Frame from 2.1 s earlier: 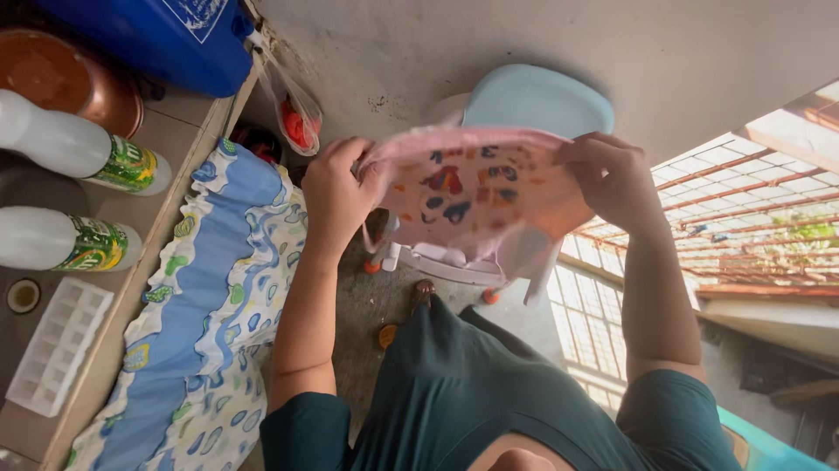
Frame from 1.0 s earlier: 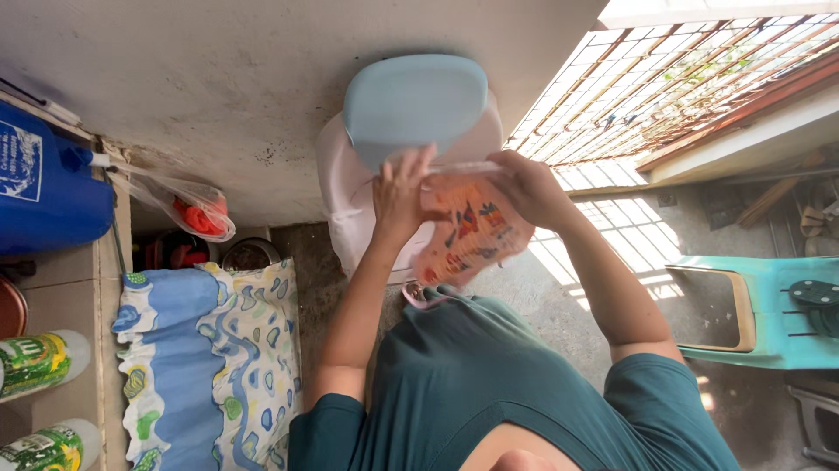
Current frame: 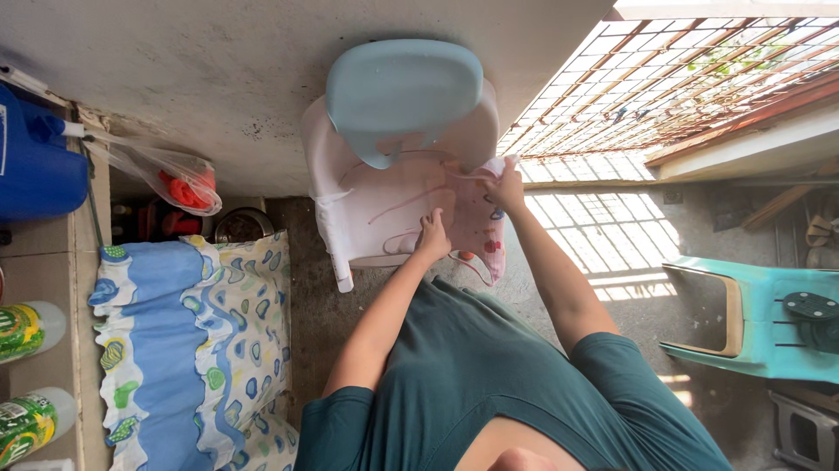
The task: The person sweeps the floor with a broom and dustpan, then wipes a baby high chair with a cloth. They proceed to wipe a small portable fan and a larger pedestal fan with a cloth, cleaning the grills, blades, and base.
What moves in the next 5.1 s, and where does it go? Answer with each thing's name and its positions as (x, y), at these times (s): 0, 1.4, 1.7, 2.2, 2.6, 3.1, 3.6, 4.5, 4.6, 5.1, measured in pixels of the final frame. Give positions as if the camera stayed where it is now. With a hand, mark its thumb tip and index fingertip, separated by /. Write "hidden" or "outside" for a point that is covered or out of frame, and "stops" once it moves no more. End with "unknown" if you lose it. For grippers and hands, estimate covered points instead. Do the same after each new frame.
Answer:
pink patterned seat cover: (475, 220) (523, 168) (558, 160) (650, 220) (606, 269) (734, 181) (559, 101) (416, 109) (412, 110) (419, 94)
left hand: (447, 238)/(440, 206) (360, 86)/(343, 82) (350, 104)/(341, 112) (342, 103)/(329, 103) (334, 107)/(318, 115) (330, 112)/(319, 121) (333, 113)/(326, 127) (332, 110)/(327, 119) (332, 110)/(327, 118) (339, 115)/(309, 97)
right hand: (480, 181)/(512, 151) (563, 105)/(583, 101) (606, 133)/(621, 126) (725, 227)/(713, 195) (668, 265)/(659, 244) (778, 238)/(765, 179) (572, 78)/(599, 83) (394, 40)/(406, 47) (405, 43)/(409, 41) (550, 134)/(547, 124)

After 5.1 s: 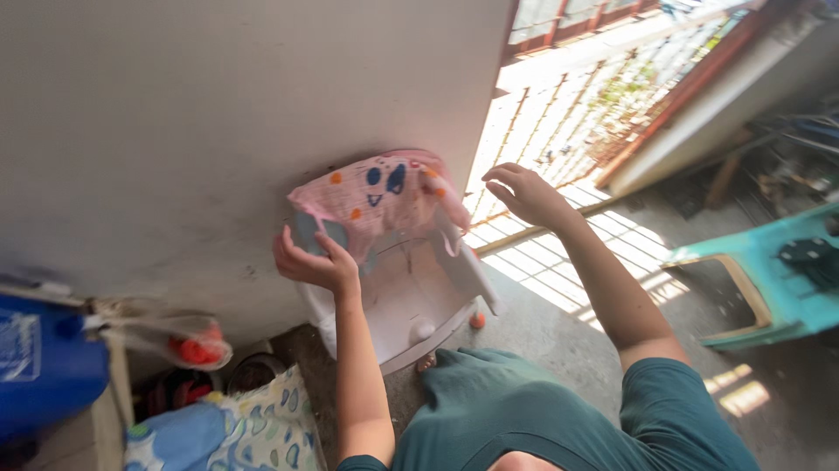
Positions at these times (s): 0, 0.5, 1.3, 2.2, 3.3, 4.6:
small dark green portable fan: (810, 259) (810, 259) (810, 259) (802, 263) outside outside
left hand: (320, 232)/(293, 227) (607, 234)/(615, 240) outside outside/(821, 233) outside outside
right hand: (489, 188)/(484, 182) (699, 283)/(699, 273) outside outside outside outside

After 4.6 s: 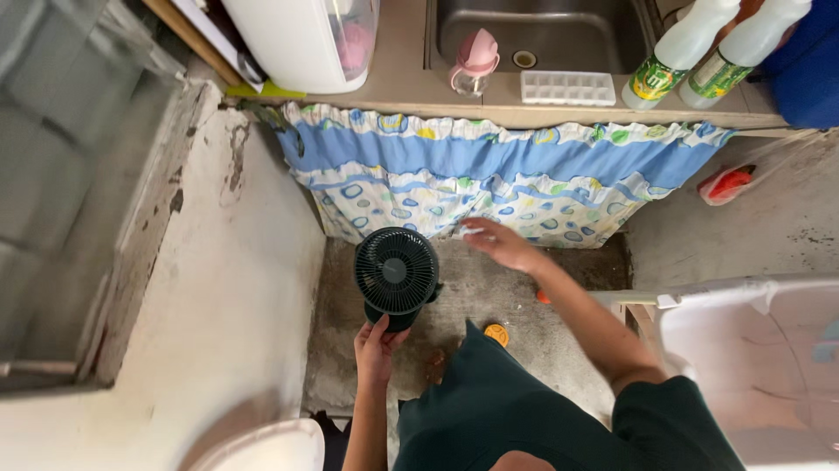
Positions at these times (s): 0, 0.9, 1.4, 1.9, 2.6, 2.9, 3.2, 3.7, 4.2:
small dark green portable fan: (396, 275) (376, 84) (358, 67) (347, 96) (355, 160) (364, 161) (367, 150) (368, 133) (361, 146)
pink sippy cup: (475, 60) (453, 48) (433, 49) stops
left hand: (382, 316)/(389, 313) (367, 154)/(377, 153) (347, 135)/(355, 133) (356, 157)/(357, 157) (387, 204)/(385, 210) (397, 206)/(396, 209) (400, 198)/(398, 200) (399, 184)/(397, 186) (395, 200)/(391, 199)
right hand: (462, 235)/(459, 220) (453, 68)/(446, 32) (450, 14)/outside outside outside outside outside outside outside

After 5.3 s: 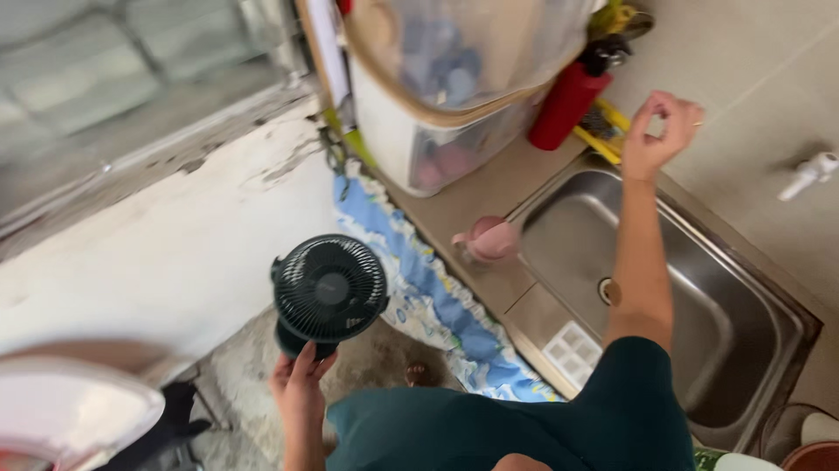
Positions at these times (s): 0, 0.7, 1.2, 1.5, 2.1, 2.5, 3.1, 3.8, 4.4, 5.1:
small dark green portable fan: (328, 293) (324, 277) (343, 259) (334, 262) (242, 316) outside outside outside outside outside
old toothbrush: hidden hidden hidden (694, 87) (394, 193) (46, 392) outside outside outside outside
left hand: (306, 346)/(308, 334) (331, 328)/(315, 315) (346, 311)/(335, 303) (335, 315)/(328, 305) (232, 380)/(236, 367) outside outside outside outside outside
right hand: (648, 100)/(646, 98) (624, 128)/(625, 136) (614, 129)/(623, 137) (676, 97)/(682, 97) (376, 214)/(384, 209) (49, 445)/(56, 411) outside outside outside outside

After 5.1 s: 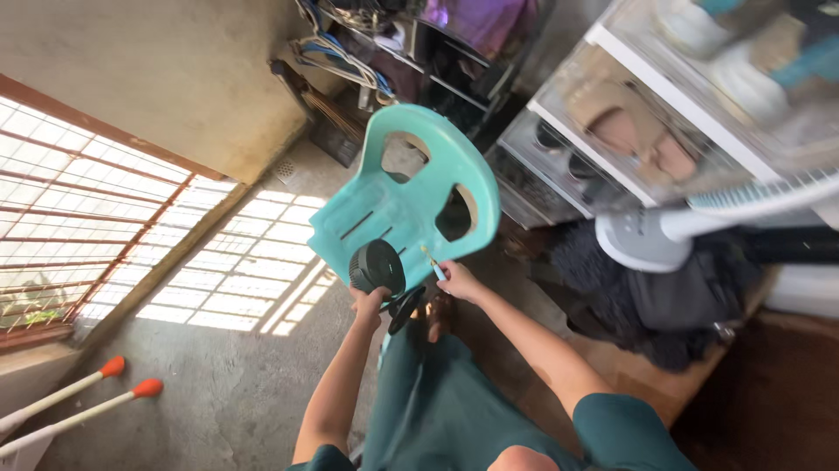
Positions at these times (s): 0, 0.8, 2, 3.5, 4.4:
small dark green portable fan: (380, 275) (370, 223) (369, 236) stops
white cleaning cloth: (397, 37) (397, 37) (361, 90) (384, 144) outside
left hand: (387, 290)/(354, 277) (370, 237)/(348, 226) (340, 182)/(333, 173) (355, 140)/(337, 118) (600, 269)/(606, 260)
right hand: (435, 283)/(434, 266) (390, 210)/(390, 199) (378, 94)/(380, 86) (380, 122)/(374, 111) outside

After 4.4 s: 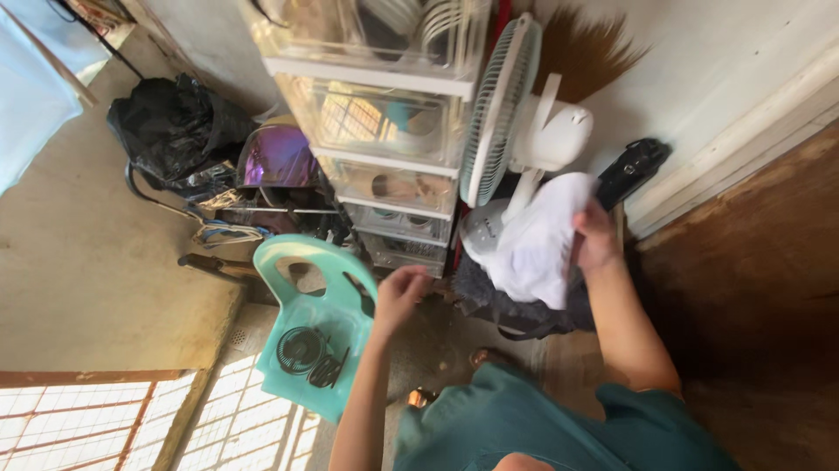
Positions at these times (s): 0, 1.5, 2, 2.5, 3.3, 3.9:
white cleaning cloth: (540, 242) (576, 159) (371, 330) outside (451, 377) outside
white pedestal fan: (524, 137) (436, 316) (379, 451) outside outside outside
left hand: (422, 276)/(426, 268) (494, 334)/(478, 307) (453, 432)/(417, 414) (423, 435)/(406, 424) (429, 439)/(411, 435) (416, 433)/(379, 449)
right hand: (574, 217)/(556, 191) (623, 150)/(576, 125) (411, 347)/(401, 350) outside (442, 343)/(429, 372) outside

